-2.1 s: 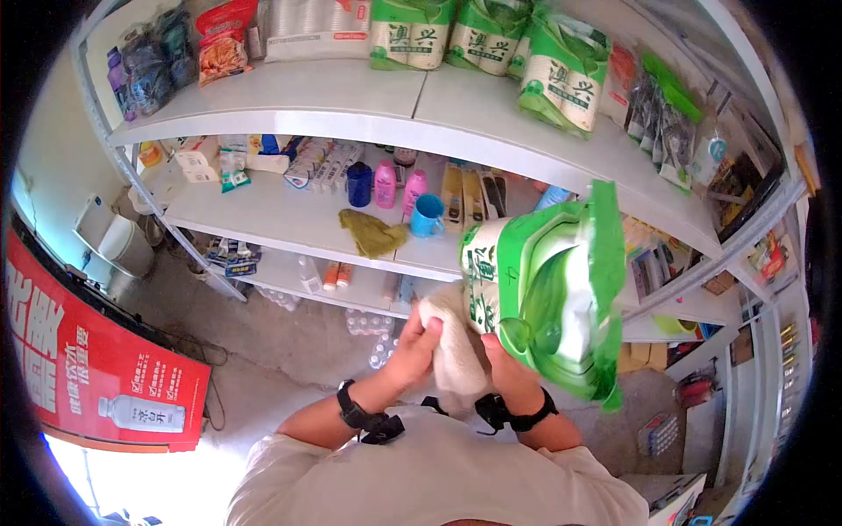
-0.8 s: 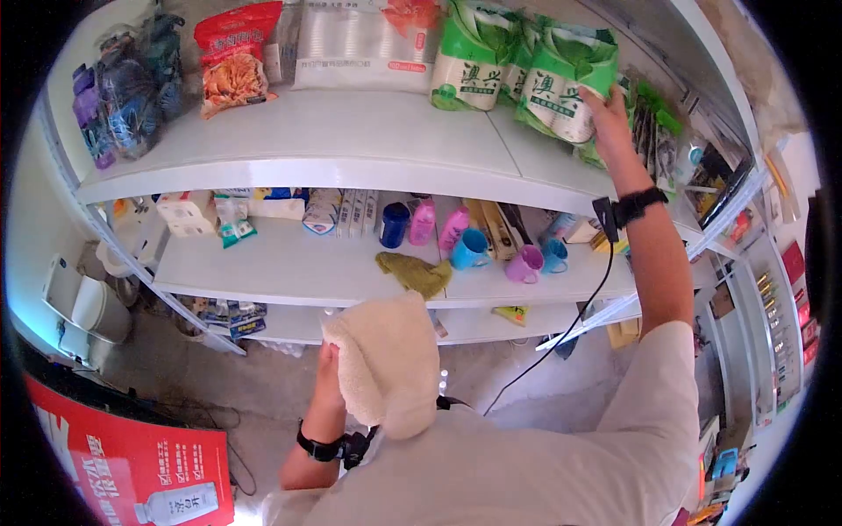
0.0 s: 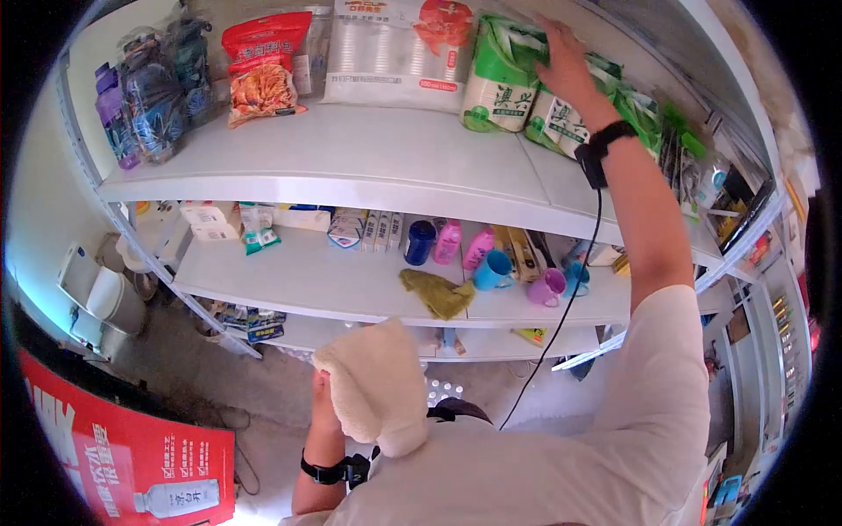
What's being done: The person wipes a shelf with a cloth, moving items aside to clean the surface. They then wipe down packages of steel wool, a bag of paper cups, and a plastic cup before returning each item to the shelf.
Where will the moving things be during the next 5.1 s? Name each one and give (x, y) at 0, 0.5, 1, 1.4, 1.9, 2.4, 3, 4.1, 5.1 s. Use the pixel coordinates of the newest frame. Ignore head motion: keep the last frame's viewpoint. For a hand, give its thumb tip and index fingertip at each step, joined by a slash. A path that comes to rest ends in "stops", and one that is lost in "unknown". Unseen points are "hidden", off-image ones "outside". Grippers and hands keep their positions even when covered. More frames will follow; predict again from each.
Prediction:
beige cloth: (376, 384) (363, 399) (378, 390) (409, 420) (412, 358) (583, 430) (587, 409) (595, 380) (560, 434)
green bag of paper cups: (504, 75) (499, 79) (482, 72) (476, 312) (517, 376) (641, 381) (617, 363) (609, 374) (613, 395)
left hand: (323, 366)/(351, 346) (310, 383)/(332, 364) (325, 375)/(342, 355) (353, 376)/(355, 345) (386, 396)/(409, 358) (577, 400)/(567, 374) (586, 402)/(581, 379) (595, 391)/(601, 358) (565, 427)/(556, 404)
right hand: (537, 62)/(538, 17) (513, 62)/(497, 20) (529, 67)/(504, 15) (552, 308)/(534, 200) (587, 388)/(603, 362) (683, 378)/(710, 351) (650, 373)/(639, 353) (620, 405)/(647, 369) (610, 462)/(654, 417)

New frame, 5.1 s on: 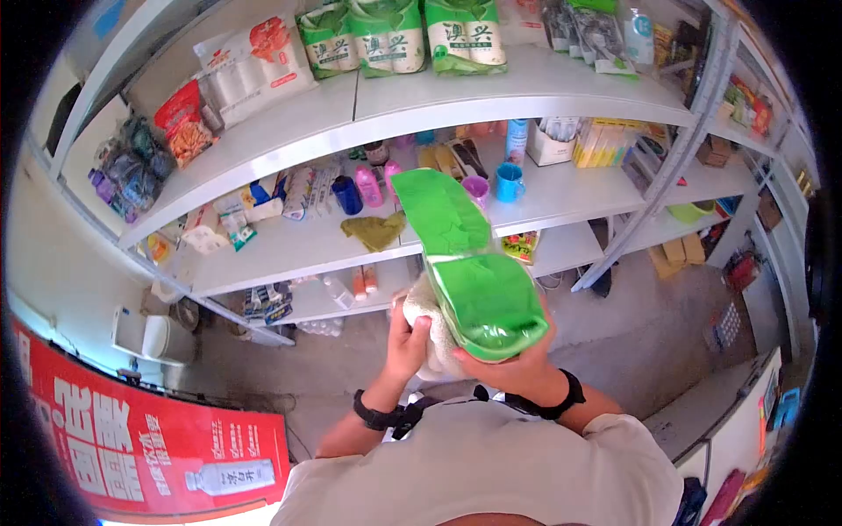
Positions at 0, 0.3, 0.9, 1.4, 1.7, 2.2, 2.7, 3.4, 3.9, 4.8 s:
beige cloth: (429, 326) (412, 338) (375, 362) (419, 337) (462, 333) (527, 288) (480, 272) (405, 292) (460, 309) (465, 267)
green bag of paper cups: (471, 274) (360, 284) (329, 258) (430, 244) (467, 245) (571, 250) (522, 252) (442, 269) (526, 279) (524, 240)
left hand: (427, 316)/(418, 293) (362, 313)/(353, 285) (367, 315)/(360, 284) (402, 294)/(399, 269) (451, 268)/(456, 253) (530, 283)/(528, 260) (481, 272)/(483, 251) (412, 322)/(405, 281) (474, 351)/(471, 265) (481, 284)/(469, 238)
right hand: (459, 353)/(501, 290) (382, 351)/(396, 307) (349, 326)/(347, 289) (430, 317)/(457, 273) (504, 312)/(513, 259) (561, 298)/(598, 224) (517, 307)/(558, 225) (446, 303)/(480, 236) (474, 327)/(554, 293) (517, 285)/(572, 235)

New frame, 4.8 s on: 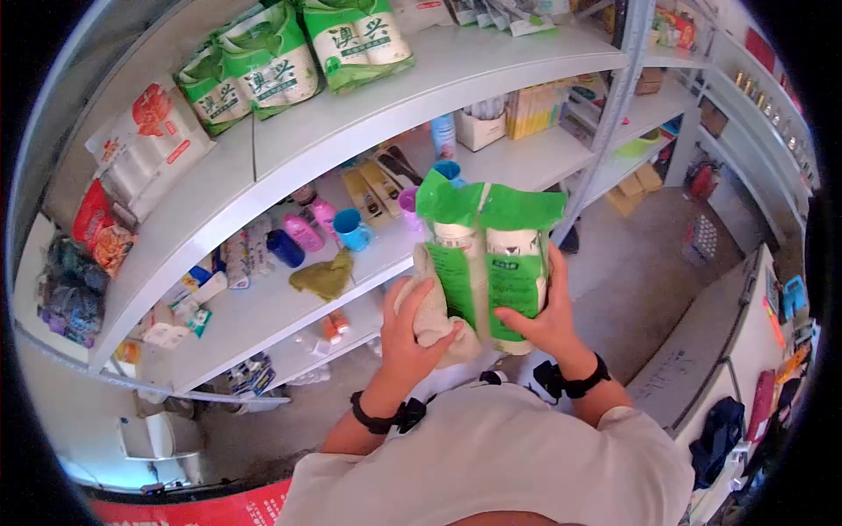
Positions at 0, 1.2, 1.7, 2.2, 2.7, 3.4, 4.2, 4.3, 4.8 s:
beige cloth: (432, 316) (335, 388) (382, 414) (381, 381) (344, 379) (315, 380) (361, 349) (357, 325) (427, 315)
green bag of paper cups: (489, 263) (348, 314) (346, 325) (424, 321) (383, 317) (324, 300) (476, 290) (499, 314) (558, 302)
left hand: (456, 327)/(426, 282) (403, 420)/(321, 367) (371, 388)/(365, 338) (416, 399)/(383, 338) (377, 385)/(323, 330) (346, 383)/(299, 366) (331, 323)/(331, 281) (337, 316)/(337, 268) (432, 305)/(405, 252)
right hand: (496, 316)/(543, 239) (375, 398)/(362, 334) (401, 403)/(356, 366) (425, 422)/(485, 285) (415, 376)/(444, 272) (369, 365)/(365, 286) (426, 373)/(432, 323) (438, 377)/(442, 331) (492, 358)/(516, 314)

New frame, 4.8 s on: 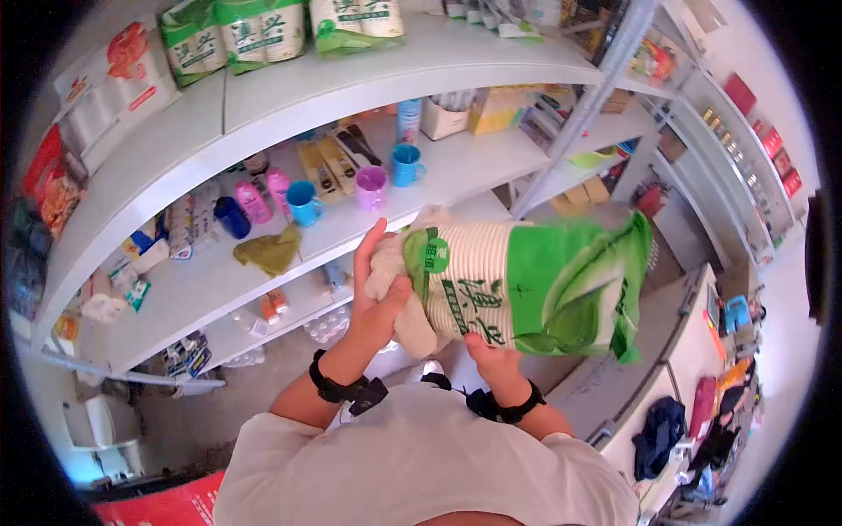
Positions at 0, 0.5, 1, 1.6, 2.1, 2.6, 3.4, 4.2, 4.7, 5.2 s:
beige cloth: (399, 289) (426, 339) (331, 358) (312, 323) (364, 377) (294, 388) (256, 372) (346, 317) (351, 311) (274, 350)
green bag of paper cups: (524, 287) (467, 231) (397, 270) (352, 270) (374, 283) (353, 331) (269, 297) (425, 270) (419, 237) (303, 7)
left hand: (406, 278)/(378, 223) (395, 300)/(364, 264) (319, 343)/(265, 327) (338, 322)/(298, 282) (394, 351)/(353, 279) (316, 368)/(302, 305) (295, 375)/(236, 312) (377, 306)/(356, 258) (368, 294)/(339, 260) (255, 336)/(240, 324)
right hand: (458, 338)/(480, 295) (434, 308)/(427, 262) (373, 348)/(349, 301) (374, 353)/(384, 287) (396, 377)/(410, 308) (400, 375)/(400, 310) (298, 391)/(297, 314) (430, 301)/(482, 233) (450, 278)/(469, 186) (337, 40)/outside

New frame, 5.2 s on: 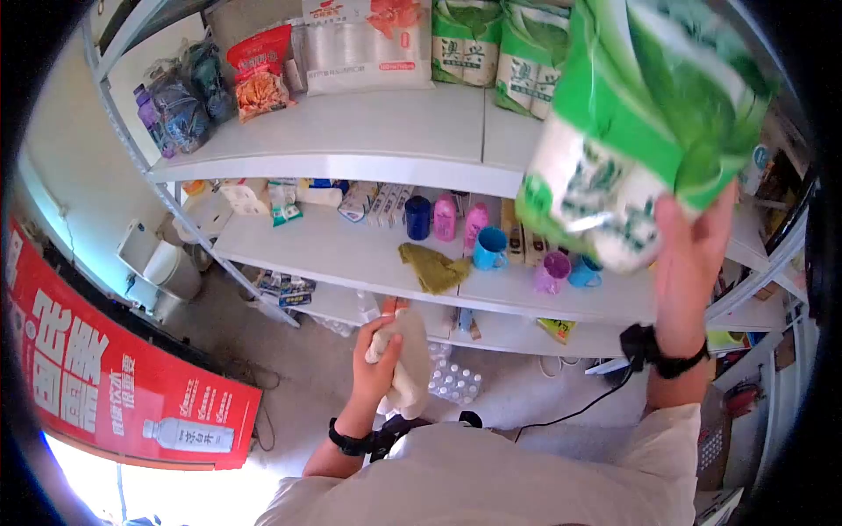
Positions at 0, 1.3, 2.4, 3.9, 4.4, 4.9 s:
beige cloth: (404, 362) (341, 304) (451, 341) (590, 448) (509, 339) (451, 307)
green bag of paper cups: (638, 131) (496, 80) hidden hidden hidden (492, 101)
purple plastic cup: (551, 271) (551, 271) (551, 271) (533, 302) (461, 335) (395, 353)
left hand: (396, 339)/(389, 322) (352, 289)/(356, 274) (437, 317)/(446, 293) (524, 297)/(520, 296) (468, 349)/(444, 316) (392, 380)/(383, 315)
right hand: (661, 196)/(704, 142) (483, 58)/(498, 25) (476, 356)/(489, 318) (595, 457)/(606, 447) (482, 381)/(500, 350) (448, 341)/(459, 310)

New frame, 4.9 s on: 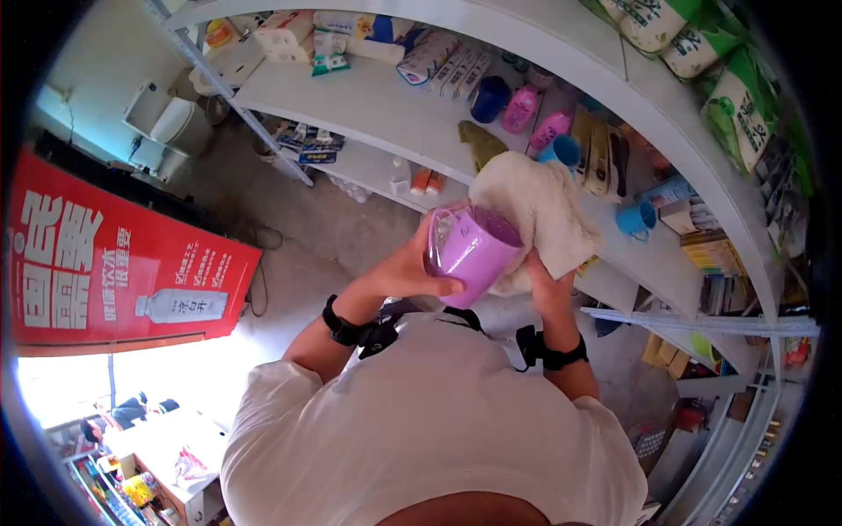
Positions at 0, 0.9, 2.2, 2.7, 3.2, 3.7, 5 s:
beige cloth: (537, 214) (623, 335) (657, 405) (655, 385) (643, 362) (633, 309) (636, 370)
purple plastic cup: (474, 254) (595, 306) (656, 401) (643, 392) (634, 347) (594, 290) (619, 341)
left hand: (464, 287)/(461, 201) (559, 335)/(608, 275) (638, 418)/(669, 373) (637, 398)/(662, 355) (632, 355)/(647, 308) (597, 293)/(609, 244) (617, 348)/(634, 310)
right hand: (524, 252)/(542, 220) (577, 344)/(606, 338) (632, 411)/(652, 407) (640, 399)/(655, 393) (613, 379)/(637, 369) (597, 327)/(625, 316) (612, 367)/(641, 364)

